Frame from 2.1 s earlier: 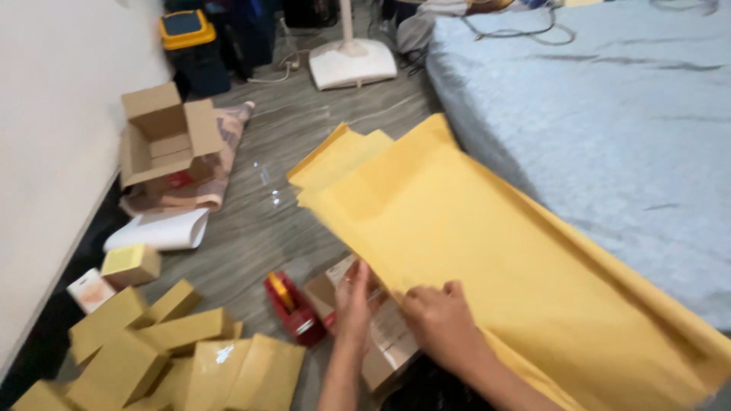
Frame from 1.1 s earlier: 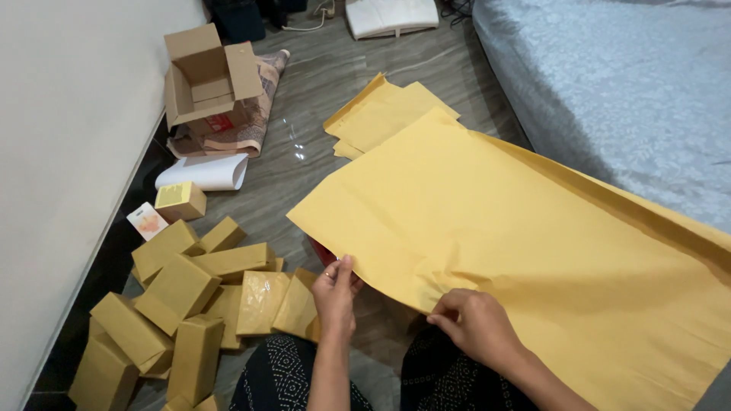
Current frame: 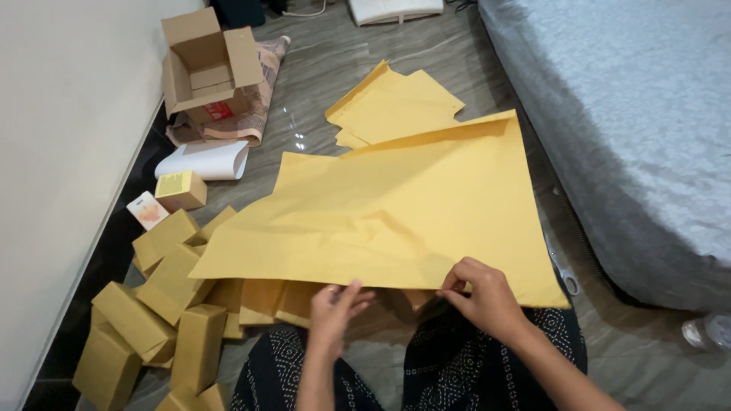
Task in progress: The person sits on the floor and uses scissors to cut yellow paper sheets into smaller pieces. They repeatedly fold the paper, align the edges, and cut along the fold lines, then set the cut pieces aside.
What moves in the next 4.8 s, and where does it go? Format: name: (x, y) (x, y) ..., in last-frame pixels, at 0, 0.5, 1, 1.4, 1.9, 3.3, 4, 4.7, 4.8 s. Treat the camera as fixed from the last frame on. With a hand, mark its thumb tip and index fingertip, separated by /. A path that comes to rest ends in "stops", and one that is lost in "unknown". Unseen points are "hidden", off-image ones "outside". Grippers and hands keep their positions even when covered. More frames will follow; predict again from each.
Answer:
large yellow paper sheet: (405, 217) (394, 217) (392, 217) (392, 225) (405, 210) (394, 219) (387, 227) (369, 166) (367, 163)
left hand: (350, 279)/(354, 280) (362, 276)/(368, 281) (275, 282)/(267, 279) (217, 292)/(204, 289) (260, 268)/(262, 268) (257, 301)/(269, 295) (220, 283)/(221, 293) (206, 154)/(213, 159) (201, 144)/(210, 148)
right hand: (443, 293)/(450, 289) (437, 290)/(436, 284) (454, 294)/(457, 289) (463, 297)/(460, 287) (358, 286)/(355, 266) (295, 292)/(299, 290) (486, 225)/(548, 216) (482, 147)/(474, 150) (487, 130)/(477, 134)

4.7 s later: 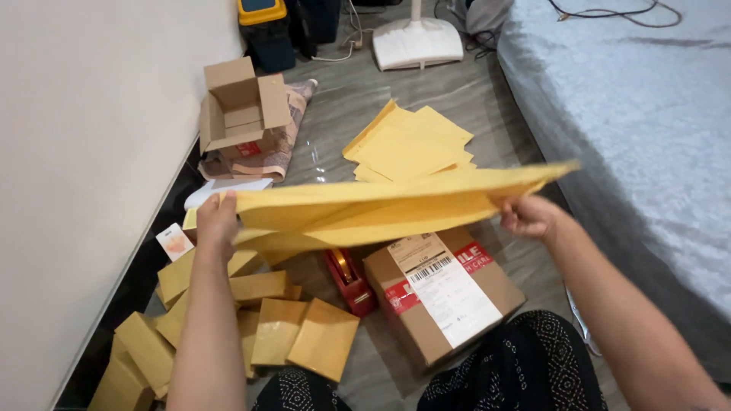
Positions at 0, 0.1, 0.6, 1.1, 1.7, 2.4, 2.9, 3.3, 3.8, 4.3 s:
large yellow paper sheet: (383, 208) (381, 204) (403, 94) (420, 135) (372, 264) (404, 247) (437, 254) (442, 268) (426, 259) (420, 252)
left hand: (230, 192)/(235, 196) (225, 183)/(233, 187) (77, 134)/(84, 129) (128, 249)/(141, 258) (115, 374)/(93, 388) (423, 273)/(396, 242) (434, 295)/(407, 257) (432, 287)/(410, 252) (390, 260)/(368, 233) (434, 278)/(412, 246)
right hand: (493, 192)/(485, 194) (498, 176)/(488, 179) (601, 5)/outside unknown

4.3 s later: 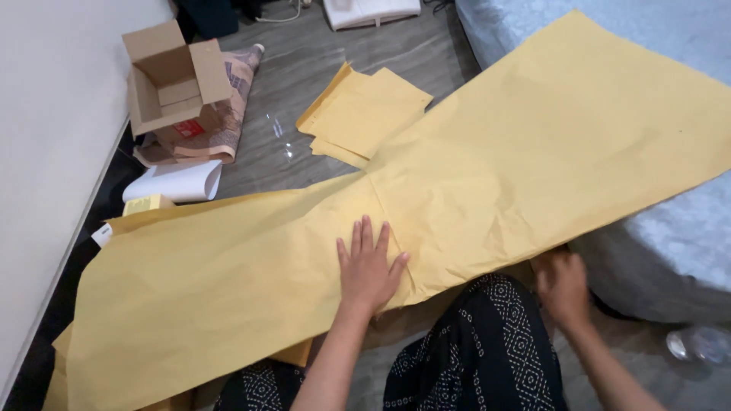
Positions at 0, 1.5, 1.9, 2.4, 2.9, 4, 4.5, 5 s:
scissors with lilac handles: hidden (593, 386) (428, 379) (415, 328) (416, 333) (421, 325) (422, 319) (422, 317)
left hand: (404, 254)/(381, 221) (349, 242)/(337, 232) (350, 311)/(362, 320) (364, 295)/(368, 301) (381, 294)/(376, 289) (394, 305)/(401, 276) (396, 307)/(403, 279) (399, 312)/(406, 282)
right hand: (548, 271)/(553, 263) (574, 397)/(554, 350) (433, 383)/(423, 384) (411, 325)/(411, 331) (409, 333)/(415, 338) (417, 324)/(423, 333) stops

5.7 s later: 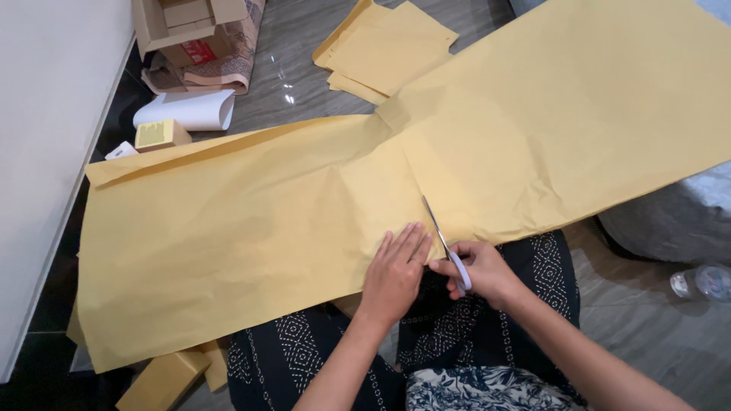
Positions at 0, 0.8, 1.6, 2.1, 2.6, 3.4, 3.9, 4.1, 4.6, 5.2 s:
large yellow paper sheet: (409, 177) (410, 183) (410, 189) (416, 210) (412, 208) (410, 202) (411, 202) (410, 202) (412, 217) (407, 217)
scissors with lilac handles: (445, 245) (443, 236) (438, 225) (449, 259) (444, 256) (442, 244) (439, 237) (433, 227) (442, 247) (431, 236)
left hand: (419, 264)/(428, 233) (421, 266)/(432, 240) (427, 282)/(442, 255) (455, 322)/(453, 292) (407, 193)/(407, 167) (400, 195)/(384, 167) (400, 195)/(382, 166) (400, 194)/(382, 166) (410, 212)/(391, 182) (394, 201)/(386, 171)
right hand: (430, 261)/(443, 268) (427, 247)/(433, 254) (426, 237)/(434, 249) (436, 271)/(445, 282) (430, 273)/(441, 281) (429, 261)/(442, 269) (426, 252)/(442, 264) (420, 240)/(431, 253) (428, 262)/(444, 271) (416, 250)/(433, 258)

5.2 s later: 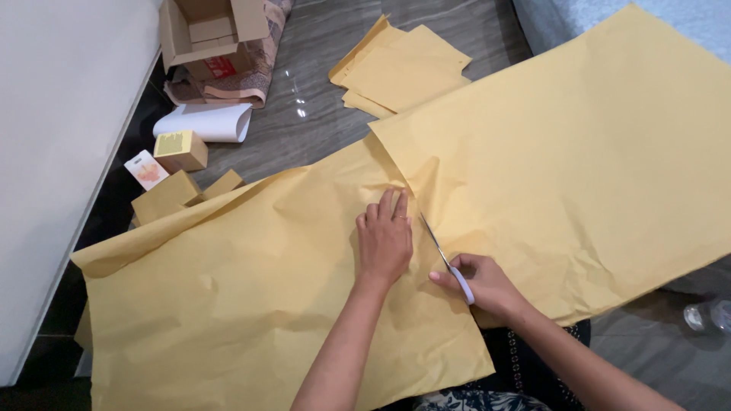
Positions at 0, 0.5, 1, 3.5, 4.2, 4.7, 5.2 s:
large yellow paper sheet: (423, 240) (424, 238) (424, 237) (432, 229) (439, 245) stops
scissors with lilac handles: (447, 261) (448, 260) (448, 258) outside (461, 243) (457, 246) (456, 245)
left hand: (410, 223)/(403, 192) (410, 219)/(400, 194) (410, 221)/(398, 194) (399, 321)/(397, 324) (433, 391)/(449, 372) (436, 207)/(431, 178) (410, 183)/(400, 162)
right hand: (432, 275)/(448, 284) (434, 274)/(450, 285) (432, 272)/(450, 280) outside/(695, 215) (452, 247)/(459, 267) (447, 253)/(458, 272) (444, 261)/(458, 272)

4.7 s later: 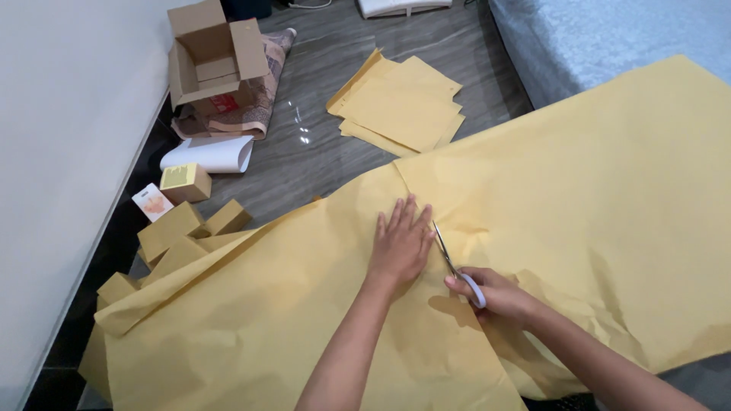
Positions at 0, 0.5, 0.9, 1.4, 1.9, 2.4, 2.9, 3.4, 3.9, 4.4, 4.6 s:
scissors with lilac handles: (455, 271) (453, 270) (454, 275) (447, 260) (446, 257) (447, 259) (443, 246) (439, 240) (435, 231) (432, 225) (433, 225)
left hand: (432, 233)/(426, 205) (407, 210)/(397, 190) (405, 209)/(395, 190) (406, 210)/(396, 190) (408, 213)/(395, 190) (411, 220)/(397, 196) (413, 227)/(399, 200) (415, 228)/(400, 199) (417, 232)/(400, 200) stops
right hand: (445, 278)/(457, 296) (442, 285)/(457, 297) (445, 290)/(459, 299) (434, 274)/(449, 287) (434, 270)/(451, 286) (434, 271)/(453, 287) (428, 254)/(452, 272) (422, 246)/(444, 262) (419, 240)/(443, 255) (414, 233)/(441, 247) (415, 236)/(438, 247)

